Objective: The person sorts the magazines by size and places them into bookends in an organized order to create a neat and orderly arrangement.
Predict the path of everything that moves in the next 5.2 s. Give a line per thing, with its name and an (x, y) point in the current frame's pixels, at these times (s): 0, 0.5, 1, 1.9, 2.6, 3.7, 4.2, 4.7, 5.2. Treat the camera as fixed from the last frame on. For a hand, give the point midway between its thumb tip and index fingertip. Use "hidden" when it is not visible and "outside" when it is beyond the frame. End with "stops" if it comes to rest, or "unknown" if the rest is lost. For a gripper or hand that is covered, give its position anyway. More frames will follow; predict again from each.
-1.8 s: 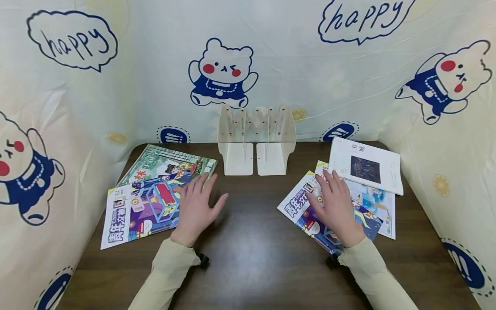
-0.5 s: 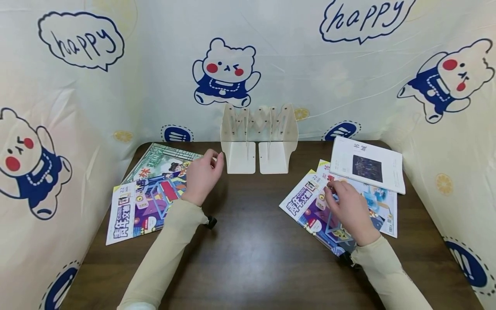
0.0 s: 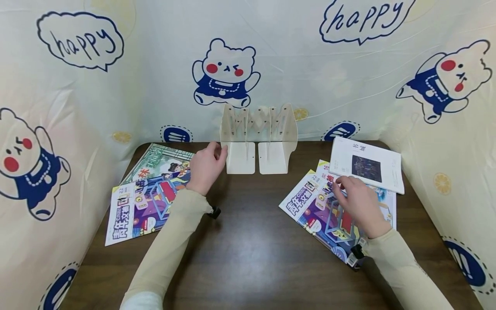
thick white magazine with dark square picture: (367, 165) (367, 165) (367, 165) (367, 164) (367, 163) (369, 147) (370, 151) (357, 155) (346, 161)
right hand: (328, 186) (341, 175) (345, 177) (335, 180) (333, 172) (360, 157) (368, 149) (365, 150) (358, 158)

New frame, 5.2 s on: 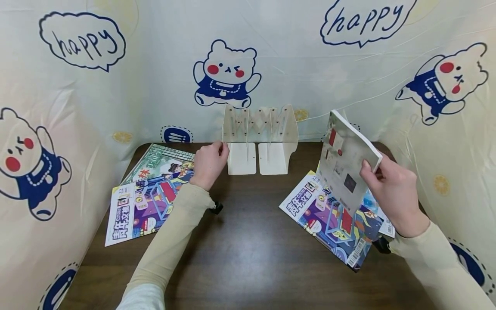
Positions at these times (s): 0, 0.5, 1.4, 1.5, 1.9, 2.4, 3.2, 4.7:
thick white magazine with dark square picture: (347, 162) (331, 170) (299, 152) (298, 150) (291, 142) (286, 135) (284, 132) (277, 130)
right hand: (358, 159) (343, 168) (303, 146) (301, 143) (291, 135) (284, 132) (281, 130) (269, 142)

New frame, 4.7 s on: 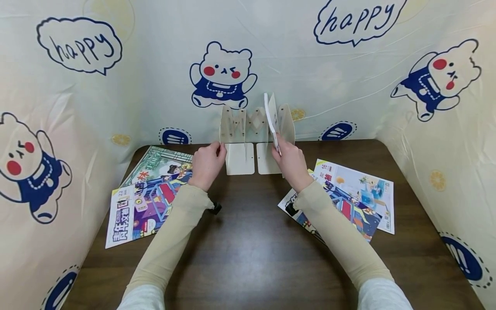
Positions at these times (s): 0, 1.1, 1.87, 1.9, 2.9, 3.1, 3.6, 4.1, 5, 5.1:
right hand: (266, 142) (273, 154) (293, 180) (293, 181) (281, 207) (280, 208) (280, 208) (283, 206) (282, 202) (283, 202)

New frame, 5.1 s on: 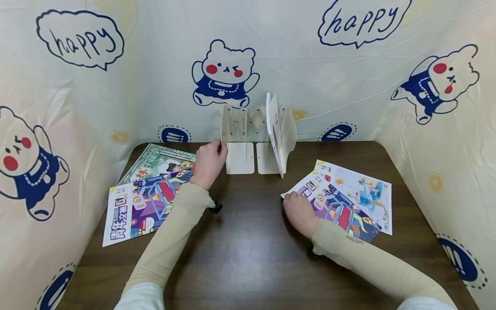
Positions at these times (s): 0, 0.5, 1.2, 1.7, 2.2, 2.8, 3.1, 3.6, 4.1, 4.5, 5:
purple illustrated magazine with yellow back: (332, 213) (337, 212) (336, 210) (332, 188) (326, 179) (300, 188) (287, 187) (290, 181) (277, 172) (263, 158) (263, 144)
right hand: (283, 202) (292, 199) (323, 181) (337, 168) (345, 170) (308, 175) (292, 174) (289, 168) (276, 157) (263, 148) (257, 136)

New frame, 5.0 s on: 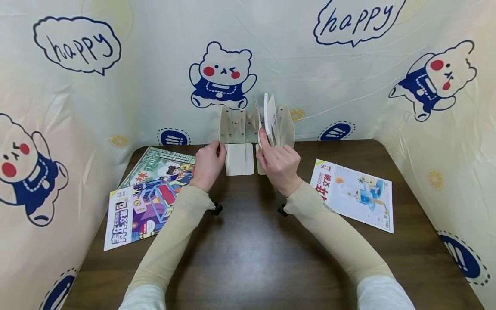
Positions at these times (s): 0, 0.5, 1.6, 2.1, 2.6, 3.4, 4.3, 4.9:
purple illustrated magazine with yellow back: (260, 145) (261, 139) (249, 133) stops
right hand: (255, 137) (256, 133) (246, 153) (244, 145) (246, 157) (244, 161) (241, 149) (241, 150)

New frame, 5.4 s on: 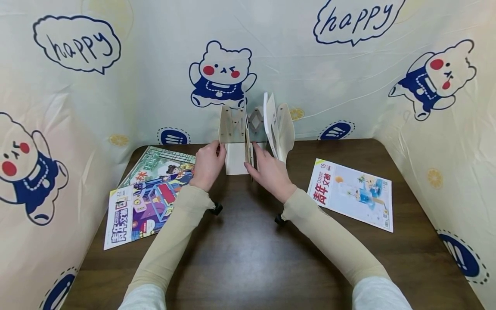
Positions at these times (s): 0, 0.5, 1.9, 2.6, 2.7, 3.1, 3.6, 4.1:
right hand: (242, 153) (265, 168) (321, 202) (321, 206) (322, 206) (320, 203) (319, 203) (323, 199)

